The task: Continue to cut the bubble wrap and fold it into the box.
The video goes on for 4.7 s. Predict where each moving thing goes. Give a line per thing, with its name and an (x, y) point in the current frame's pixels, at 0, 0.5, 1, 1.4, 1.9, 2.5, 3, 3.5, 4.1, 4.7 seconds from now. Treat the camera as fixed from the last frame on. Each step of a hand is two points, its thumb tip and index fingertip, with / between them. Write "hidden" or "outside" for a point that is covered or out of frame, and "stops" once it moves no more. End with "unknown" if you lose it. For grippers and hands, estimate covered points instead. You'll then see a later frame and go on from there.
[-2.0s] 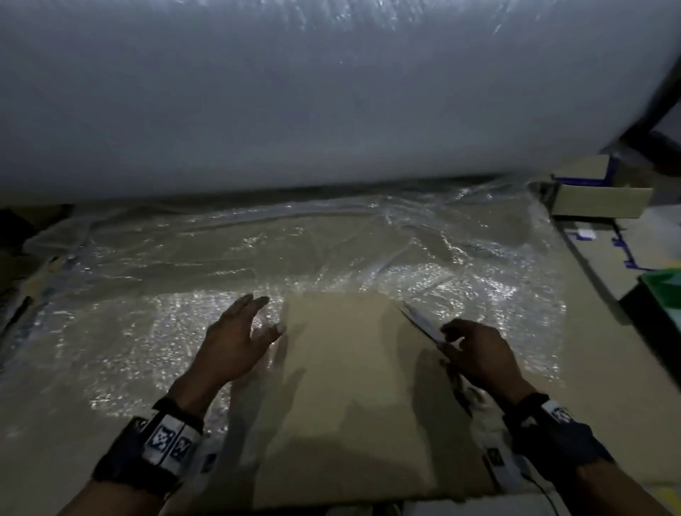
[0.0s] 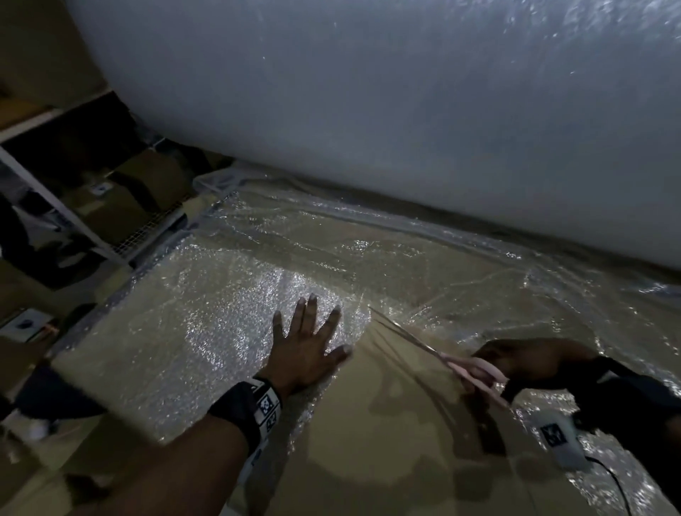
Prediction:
pink-handled scissors: hidden hidden hidden (407, 334) (409, 339) (397, 328) (385, 320) (383, 321) (375, 313) (367, 311)

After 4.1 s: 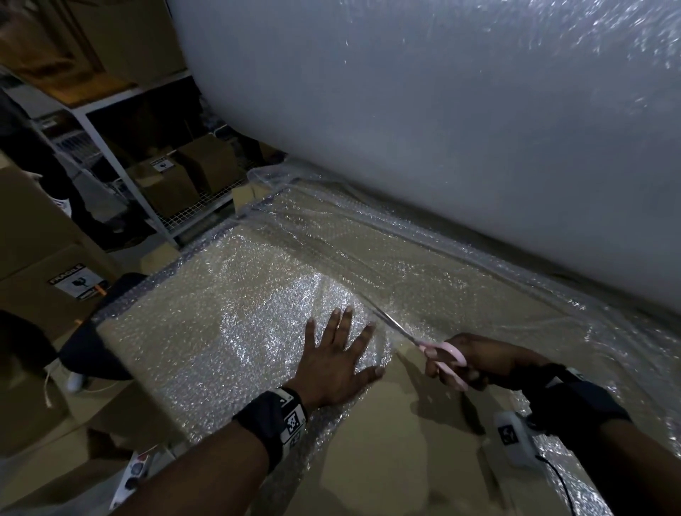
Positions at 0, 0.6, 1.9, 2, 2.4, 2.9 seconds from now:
pink-handled scissors: (420, 346) (411, 340) (390, 320) (386, 318) (373, 302) (366, 297)
right hand: (425, 346)/(431, 375) (415, 354)/(431, 370) (393, 337)/(406, 348) (392, 335)/(405, 350) (375, 311)/(394, 333) (372, 311)/(390, 329)

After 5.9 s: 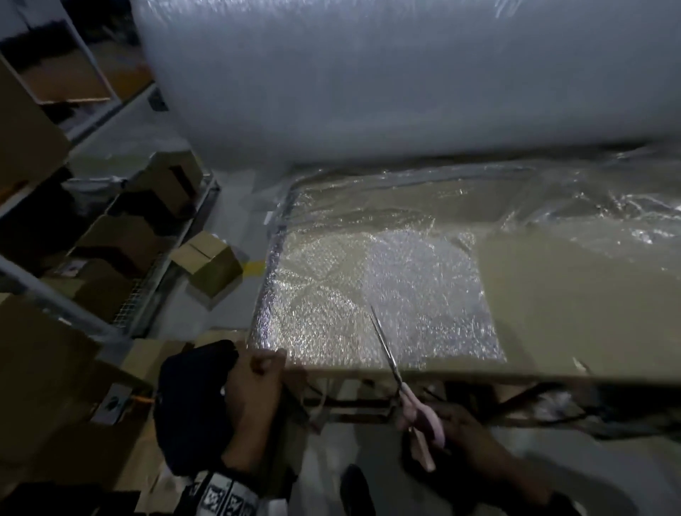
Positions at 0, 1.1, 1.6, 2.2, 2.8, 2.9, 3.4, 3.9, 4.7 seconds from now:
pink-handled scissors: (404, 389) (362, 456) (380, 453) (360, 447) (356, 432) (357, 432) (354, 433) (354, 413) (352, 403)
left hand: (283, 355)/(277, 360) (297, 363)/(287, 342) (334, 367)/(334, 363) (339, 374)/(336, 372) (338, 378)/(339, 372) (338, 378)/(339, 372) (338, 379)/(339, 373) stops
right hand: (407, 415)/(406, 443) (350, 469)/(351, 509) outside (351, 469)/(346, 493) (347, 458)/(350, 493) (350, 458)/(349, 489) (336, 458)/(343, 484) (338, 432)/(339, 449) (332, 432)/(337, 437)

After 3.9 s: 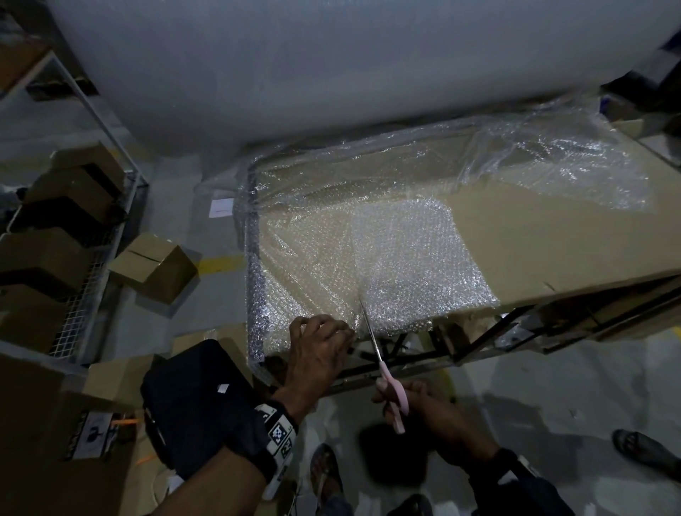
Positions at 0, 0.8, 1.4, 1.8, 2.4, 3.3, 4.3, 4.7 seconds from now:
pink-handled scissors: (383, 366) (379, 357) (378, 352) (375, 344) (376, 346) (370, 331) (367, 317) (366, 310)
left hand: (351, 342)/(353, 337) (353, 344)/(356, 339) (356, 344)/(358, 340) (351, 323)/(352, 314) (352, 306)/(328, 267) stops
right hand: (375, 384)/(374, 402) (374, 384)/(367, 394) (372, 372)/(369, 389) (367, 362)/(370, 386) (370, 379)/(367, 383) (359, 345)/(363, 375) (357, 328)/(366, 362) (356, 327)/(367, 347)

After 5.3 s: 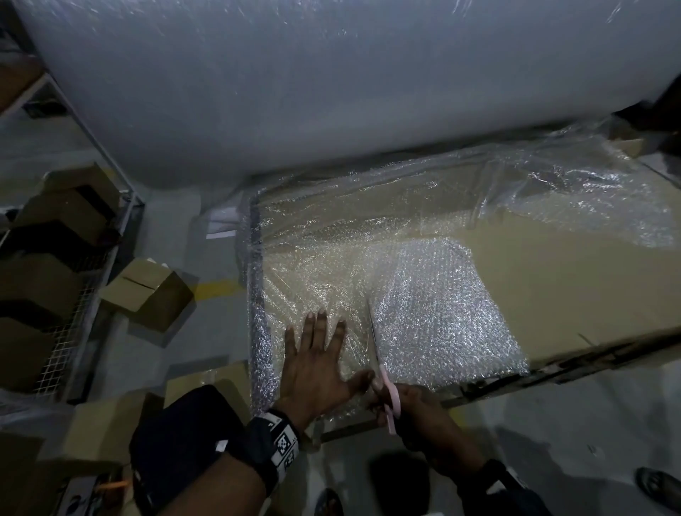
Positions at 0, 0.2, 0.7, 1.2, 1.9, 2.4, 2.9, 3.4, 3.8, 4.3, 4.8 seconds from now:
pink-handled scissors: (382, 367) (380, 361) (380, 355) (380, 355) (379, 345) (376, 334) (376, 333) (375, 322) (371, 314) (370, 310) (369, 304)
left hand: (370, 370)/(341, 320) (370, 370)/(341, 321) (367, 366)/(341, 319) (367, 347)/(342, 292) stops
right hand: (375, 377)/(374, 407) (370, 375)/(371, 399) (374, 374)/(380, 399) (377, 375)/(378, 398) (369, 362)/(372, 385) (367, 348)/(367, 373) (371, 349)/(368, 370) (368, 327)/(365, 360) (364, 321)/(362, 350) (365, 321)/(363, 345) (365, 314)/(363, 338)

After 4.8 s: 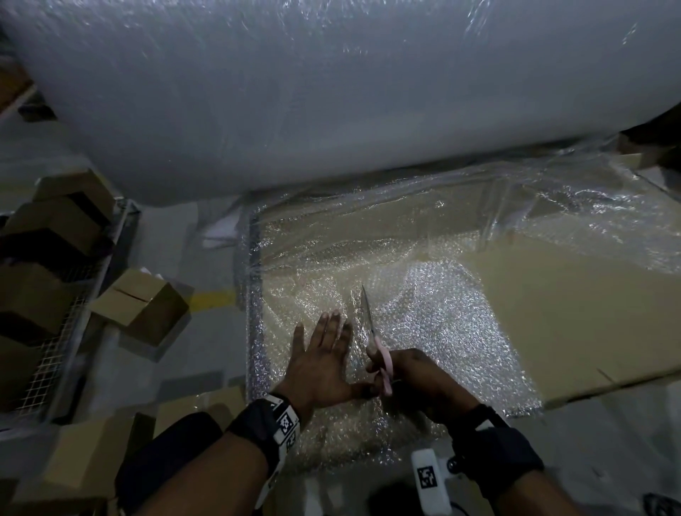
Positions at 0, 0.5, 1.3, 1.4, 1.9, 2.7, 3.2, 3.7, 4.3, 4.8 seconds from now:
pink-handled scissors: (377, 338) (375, 325) (373, 313) (373, 310) (371, 307) (372, 303) (403, 329) (495, 280) (486, 262) (451, 255)
left hand: (378, 386)/(348, 320) (376, 389)/(347, 321) (378, 389)/(347, 320) (378, 389)/(347, 320) (378, 388)/(347, 322) (376, 389)/(347, 322) (375, 389)/(348, 322) (410, 322)/(373, 296) (456, 304)/(403, 290) (455, 303)/(402, 290)
right hand: (372, 350)/(370, 376) (369, 334)/(367, 359) (362, 320)/(363, 346) (362, 316)/(363, 343) (361, 309)/(361, 338) (364, 316)/(363, 333) (407, 346)/(409, 363) (514, 289)/(515, 303) (495, 261)/(497, 280) (461, 256)/(464, 267)

